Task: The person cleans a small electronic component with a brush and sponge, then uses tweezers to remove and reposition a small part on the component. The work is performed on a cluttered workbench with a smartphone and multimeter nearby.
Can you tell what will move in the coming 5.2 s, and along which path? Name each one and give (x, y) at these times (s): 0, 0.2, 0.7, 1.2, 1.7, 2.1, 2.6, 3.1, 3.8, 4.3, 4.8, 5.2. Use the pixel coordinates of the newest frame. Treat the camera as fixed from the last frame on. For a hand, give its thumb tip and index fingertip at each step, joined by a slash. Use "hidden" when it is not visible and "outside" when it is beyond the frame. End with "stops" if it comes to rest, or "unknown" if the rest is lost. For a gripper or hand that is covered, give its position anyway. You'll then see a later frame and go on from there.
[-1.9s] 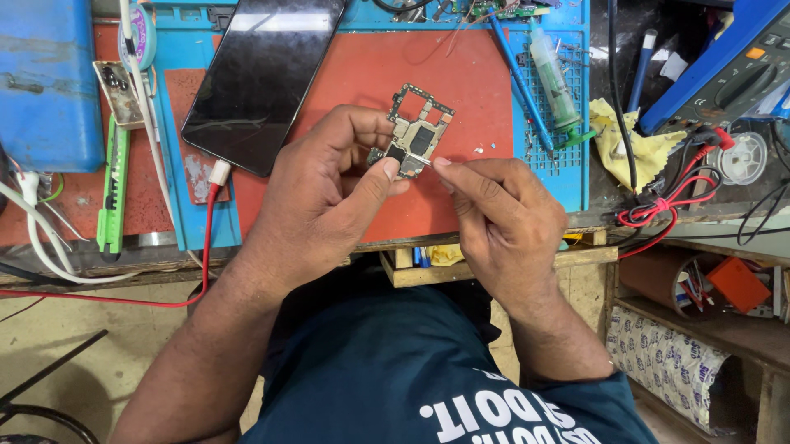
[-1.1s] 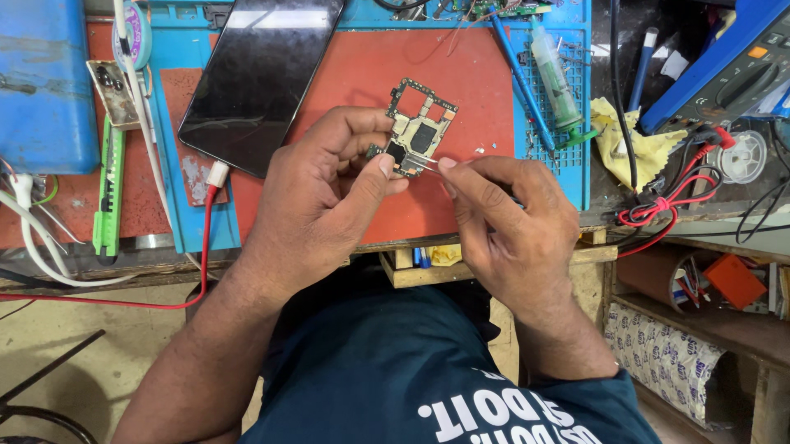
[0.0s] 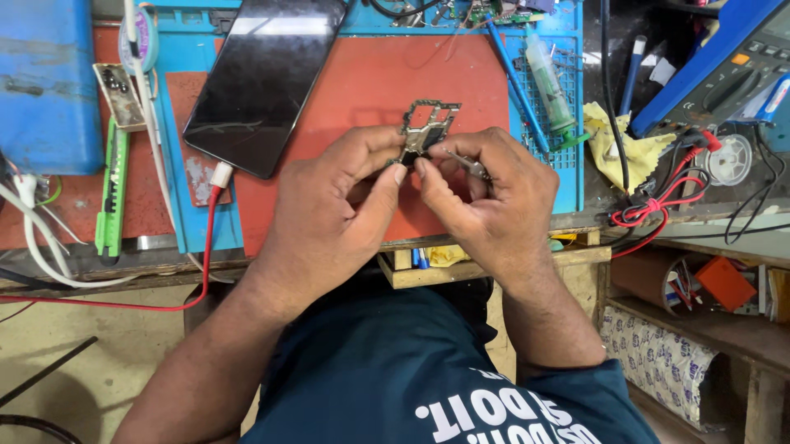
small phone circuit board: (426, 130) (434, 132) (431, 133) (406, 134) (409, 130) (405, 131) (391, 137) (386, 136) (387, 137) (383, 138) (388, 139) (391, 144)
metal tweezers: (479, 173) (476, 171) (451, 170) (421, 198) (451, 182) (420, 180) (547, 244) (556, 193) (488, 240) (464, 247) (477, 240) (485, 235)
left hand: (400, 170)/(403, 133) (402, 172)/(409, 144) (399, 173)/(406, 138) (397, 150)/(399, 167) (393, 150)/(395, 163) (392, 148)/(388, 165) (378, 141)/(387, 164) (377, 149)/(384, 143) (379, 152)/(371, 121) (378, 156)/(365, 130) (383, 160)/(369, 131) (386, 163)/(376, 130)
right hand: (423, 165)/(442, 148) (427, 164)/(441, 149) (419, 163)/(439, 151) (400, 192)/(424, 182) (411, 175)/(419, 159) (396, 169)/(419, 162) (507, 203)/(528, 203) (548, 222)/(555, 185) (436, 204)/(453, 189) (410, 191)/(430, 194) (420, 189)/(438, 191) (428, 186)/(445, 188)

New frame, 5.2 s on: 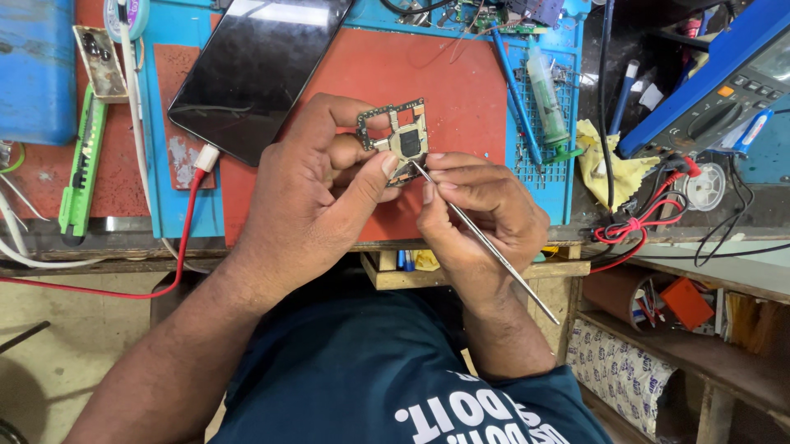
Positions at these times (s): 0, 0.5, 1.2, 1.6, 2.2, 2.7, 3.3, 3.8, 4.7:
metal tweezers: (483, 241) (483, 243) (507, 235) (505, 237) (504, 238) (526, 227) (523, 230) (521, 230) (510, 236)
right hand: (429, 188)/(447, 190) (427, 189)/(446, 190) (438, 188)/(458, 185) (437, 186)/(458, 187) (438, 184)/(460, 187) (450, 181)/(471, 189) (445, 182)/(465, 186) (444, 182)/(466, 187) (438, 188)/(458, 188)

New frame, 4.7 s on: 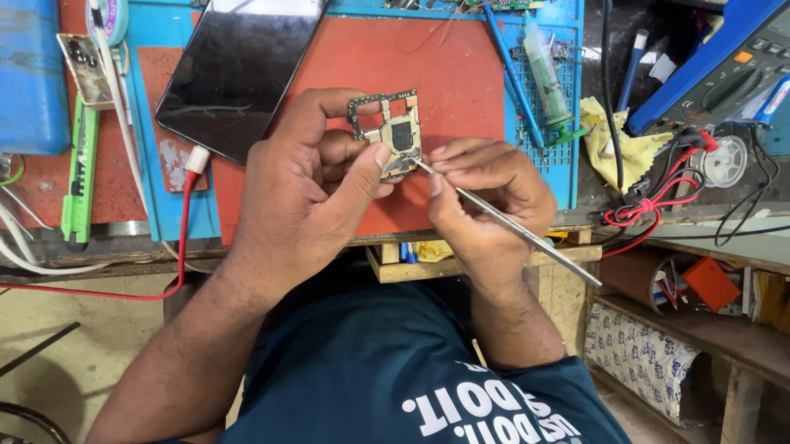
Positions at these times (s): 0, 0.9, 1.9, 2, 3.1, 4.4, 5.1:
small phone circuit board: (389, 134) (384, 133) (386, 135) (388, 132) (406, 152) (416, 151) (416, 151)
metal tweezers: (509, 223) (472, 236) (466, 257) (516, 259) (439, 218) (541, 60) (550, 125)
left hand: (382, 151)/(374, 107) (374, 150)/(369, 104) (377, 155)/(368, 119) (380, 152)/(368, 121) (397, 175)/(393, 153) (382, 182)/(360, 108) (362, 325)/(360, 312)
right hand: (432, 177)/(453, 176) (408, 187)/(435, 184) (423, 192)/(449, 204) (452, 191)/(482, 196) (412, 160)/(432, 158) (570, 109)/(573, 106) (519, 259)/(518, 255)

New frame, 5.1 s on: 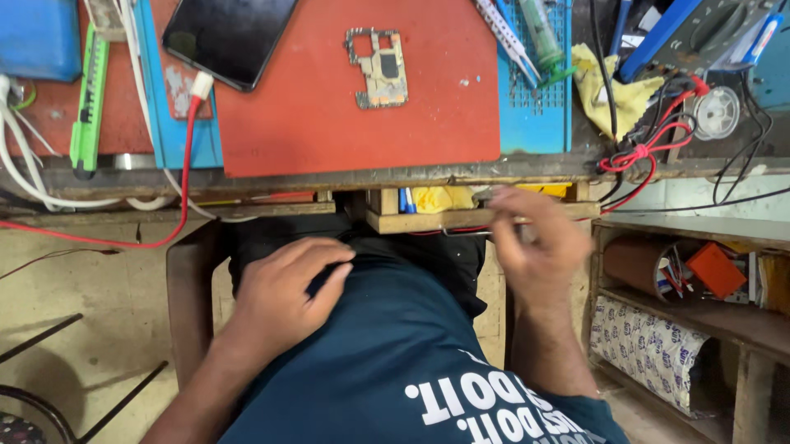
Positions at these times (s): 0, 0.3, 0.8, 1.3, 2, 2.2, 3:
blue-handled tool: (402, 200) (402, 200) (402, 200) (402, 200) (440, 245) (439, 256) (406, 210)
small silver and blue tool: (411, 201) (411, 201) (428, 201) stops
left hand: (344, 268)/(341, 254) (392, 247)/(386, 217) (404, 251)/(392, 209) (402, 251)/(386, 209) (386, 265)/(376, 228) (391, 265)/(385, 207) (399, 216)/(406, 170)
right hand: (503, 198)/(501, 190) (461, 215)/(459, 209) (419, 201)/(439, 198) (402, 217)/(431, 219) (444, 273)/(461, 274) (470, 287)/(463, 292) (430, 228)/(405, 222)

